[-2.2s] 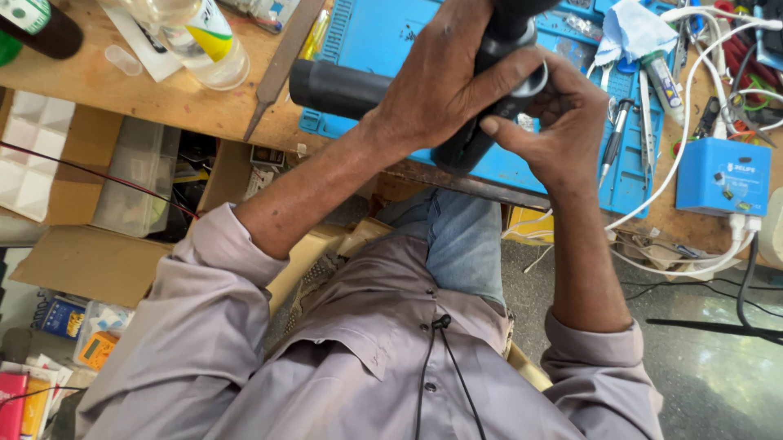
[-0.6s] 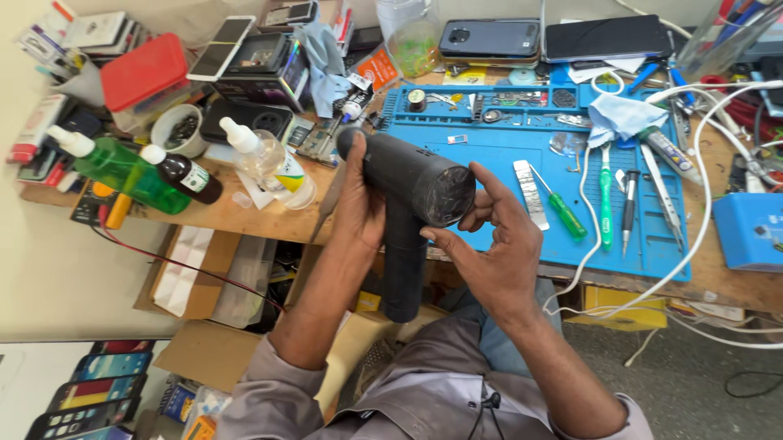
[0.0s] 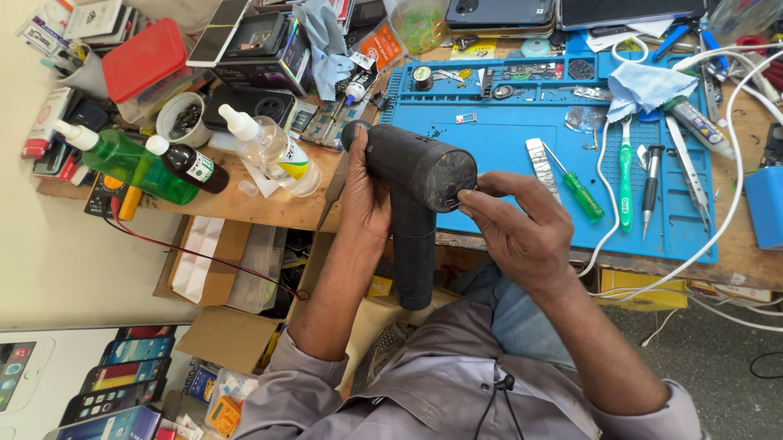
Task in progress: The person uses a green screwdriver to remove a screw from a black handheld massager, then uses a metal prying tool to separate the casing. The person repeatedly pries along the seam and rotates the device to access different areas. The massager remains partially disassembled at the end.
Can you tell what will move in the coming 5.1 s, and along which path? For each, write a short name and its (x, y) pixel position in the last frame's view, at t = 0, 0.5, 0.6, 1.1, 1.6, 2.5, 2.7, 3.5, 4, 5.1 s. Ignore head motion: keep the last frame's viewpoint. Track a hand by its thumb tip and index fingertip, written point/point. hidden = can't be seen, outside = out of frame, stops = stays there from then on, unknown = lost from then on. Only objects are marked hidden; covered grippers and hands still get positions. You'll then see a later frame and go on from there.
round clear plastic film: (450, 178) (452, 181) (456, 188) (459, 167) (478, 163) (510, 147) (511, 149) hidden hidden hidden
right hand: (464, 206)/(467, 194) (466, 199)/(476, 193) (476, 191)/(487, 187) (496, 159)/(492, 158) (503, 156)/(492, 159) (525, 164)/(516, 167) (539, 166)/(533, 171) (617, 326)/(613, 295) (426, 283)/(435, 188) (480, 210)/(497, 159)

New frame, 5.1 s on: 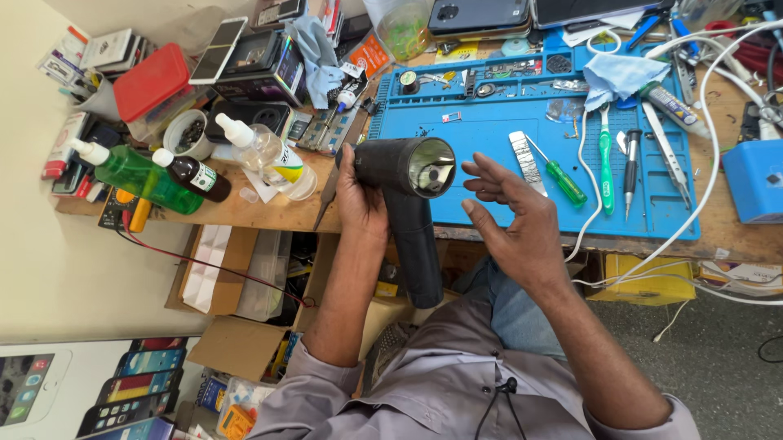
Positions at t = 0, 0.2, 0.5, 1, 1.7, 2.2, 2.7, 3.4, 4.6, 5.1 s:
black handheld massager: (401, 177) (402, 177) (417, 178) (426, 187) (427, 196) (432, 204) (418, 212) (464, 196) (470, 202) (471, 204)
flat metal prying tool: (526, 163) (526, 163) (526, 163) (526, 163) (526, 163) (526, 163) (526, 163) (526, 163) (543, 175) (522, 180)
left hand: (343, 147)/(363, 145) (344, 148)/(362, 147) (350, 156)/(352, 151) (367, 176)/(370, 168) (388, 205)/(367, 186) (386, 244)/(368, 192) (360, 225)/(390, 192) (459, 221)/(438, 178) (458, 232)/(456, 159) (456, 236)/(457, 161)
right hand: (466, 204)/(479, 153) (474, 199)/(487, 151) (447, 206)/(475, 139) (465, 202)/(484, 152) (585, 188)/(586, 170) (573, 198)/(576, 173) (451, 289)/(459, 219) (510, 253)/(509, 204) (522, 184)/(531, 178) (512, 186)/(524, 182)

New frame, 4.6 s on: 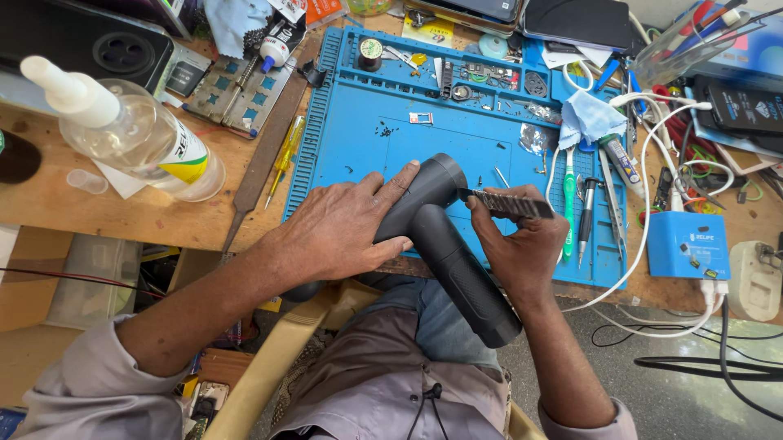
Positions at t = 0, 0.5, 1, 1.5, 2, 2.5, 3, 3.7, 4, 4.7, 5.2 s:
black handheld massager: (420, 214) (420, 216) (422, 212) (421, 210) (417, 199) (401, 202) (394, 218) (368, 216) (367, 208) (399, 206) (404, 178)
flat metal prying tool: (509, 204) (488, 206) (480, 214) (485, 220) (506, 185) (568, 208) (527, 249) (528, 196) (492, 217) stops
left hand: (404, 247)/(408, 159) (401, 252)/(409, 161) (401, 250)/(407, 158) (401, 246)/(407, 156) (399, 232)/(403, 147) (377, 214)/(387, 159) (371, 239)/(388, 172) (358, 231)/(384, 193) (343, 247)/(379, 229) (391, 272)/(396, 192) (385, 248)/(399, 191)
right hand: (474, 200)/(485, 197) (466, 203)/(480, 201) (474, 209)/(483, 198) (466, 202)/(480, 202) (468, 186)/(482, 184) (512, 197)/(532, 171) (472, 222)/(487, 206) (481, 201)/(496, 172) (482, 205)/(508, 168) (460, 166)/(440, 168) (487, 168)/(473, 104)

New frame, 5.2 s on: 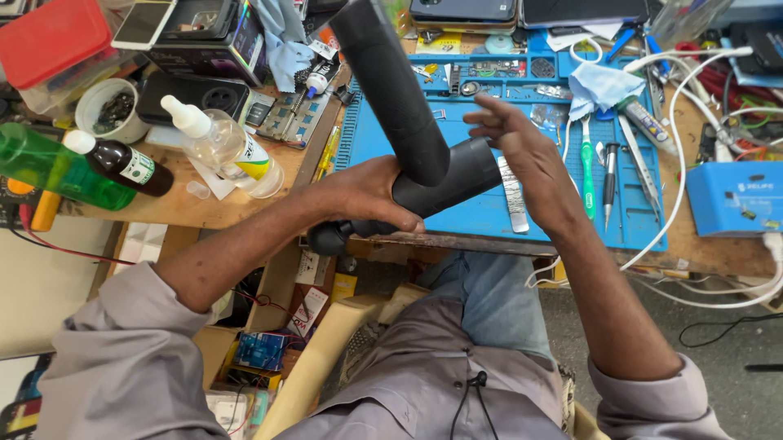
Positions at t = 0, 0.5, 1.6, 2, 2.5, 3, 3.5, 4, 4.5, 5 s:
black handheld massager: (428, 171) (464, 172) (410, 157) (425, 154) (429, 152) (437, 154) (443, 156) (455, 157) (459, 160) (470, 166)
flat metal prying tool: (513, 196) hidden (519, 185) (534, 161) (514, 190) (526, 190) (544, 176) (530, 197) (513, 216) (525, 224)
left hand: (414, 231)/(429, 186) (364, 148)/(282, 76) (388, 113)/(397, 92) (412, 127)/(427, 88) (422, 112)/(441, 84) (434, 110)/(452, 88) (440, 107)/(471, 90) (459, 101)/(491, 93) (464, 103)/(496, 93) (466, 115)/(497, 94)
right hand: (483, 143)/(474, 95) (493, 130)/(511, 107) (534, 204)/(534, 164) (508, 169)/(524, 154) (472, 179)/(476, 176) (482, 176)/(490, 176) (494, 164)/(498, 156) (488, 176)/(486, 174) (481, 203)/(477, 190) (494, 206)/(488, 196)

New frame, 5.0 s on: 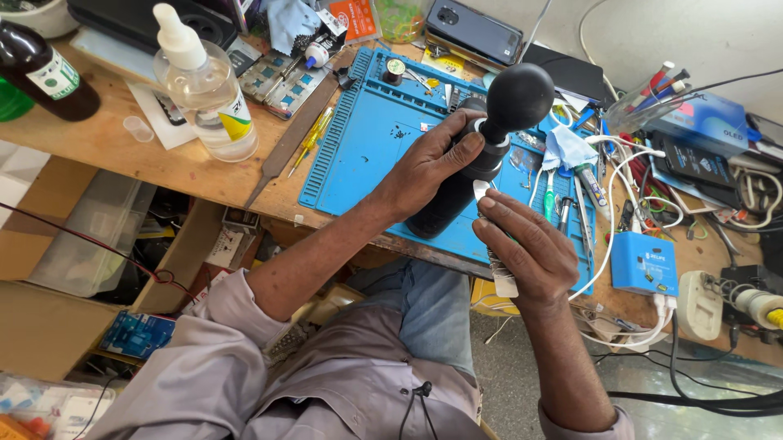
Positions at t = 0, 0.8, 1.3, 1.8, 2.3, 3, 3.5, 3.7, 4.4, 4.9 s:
black handheld massager: (460, 186) (463, 184) (454, 170) (436, 166) (422, 174) (419, 170) (421, 176) (425, 178) (420, 152) (411, 141)
flat metal prying tool: (497, 251) (546, 153) (532, 155) (522, 221) (484, 229) (451, 239) (490, 229) (498, 226) (482, 229) (482, 229)
left hand: (476, 139)/(496, 127) (484, 134)/(506, 124) (472, 213)/(453, 170) (437, 180)/(407, 156) (411, 178)/(386, 157) (402, 181)/(386, 154) (401, 185)/(393, 152) (402, 184)/(397, 152) (415, 117)/(390, 81) (394, 102)/(369, 65)
right hand: (477, 228)/(477, 218) (508, 164)/(507, 153) (482, 163)/(481, 148) (484, 206)/(490, 197) (443, 214)/(442, 203) (412, 219)/(416, 211) (445, 224)/(466, 196) (458, 231)/(492, 198) (471, 226)/(499, 204) (441, 152)/(418, 148)

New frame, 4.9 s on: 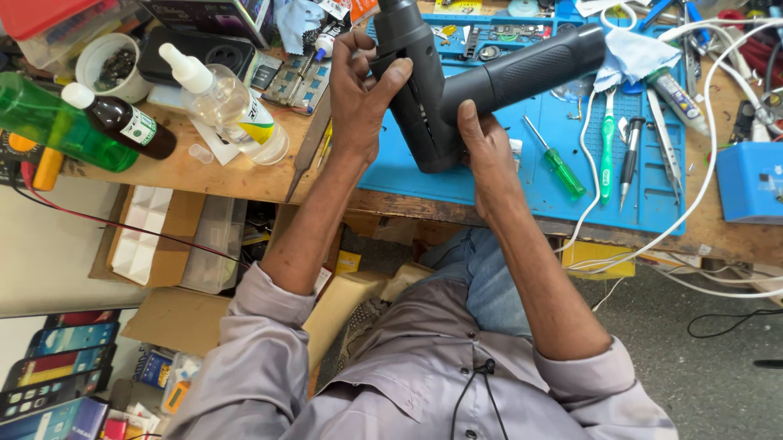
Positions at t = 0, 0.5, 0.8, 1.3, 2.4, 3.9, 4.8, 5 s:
black handheld massager: (434, 104) (456, 103) (457, 94) (461, 96) (465, 98) (427, 158) (427, 167) (428, 169)
flat metal prying tool: (515, 153) (515, 153) (515, 153) (515, 153) hidden (560, 148) (532, 177) (526, 184)
left hand: (403, 69)/(373, 40) (420, 47)/(423, 24) (421, 46)/(412, 11) (402, 45)/(402, 6) (412, 60)/(412, 21) (392, 171)/(369, 151) (400, 187)/(364, 160) (405, 191)/(362, 163)
right hand: (467, 107)/(451, 110) (469, 105)/(490, 97) (472, 96)/(488, 82) (467, 99)/(481, 84) (475, 101)/(488, 87) (544, 165)/(560, 144) (500, 179)/(521, 171) (493, 181)/(510, 175)

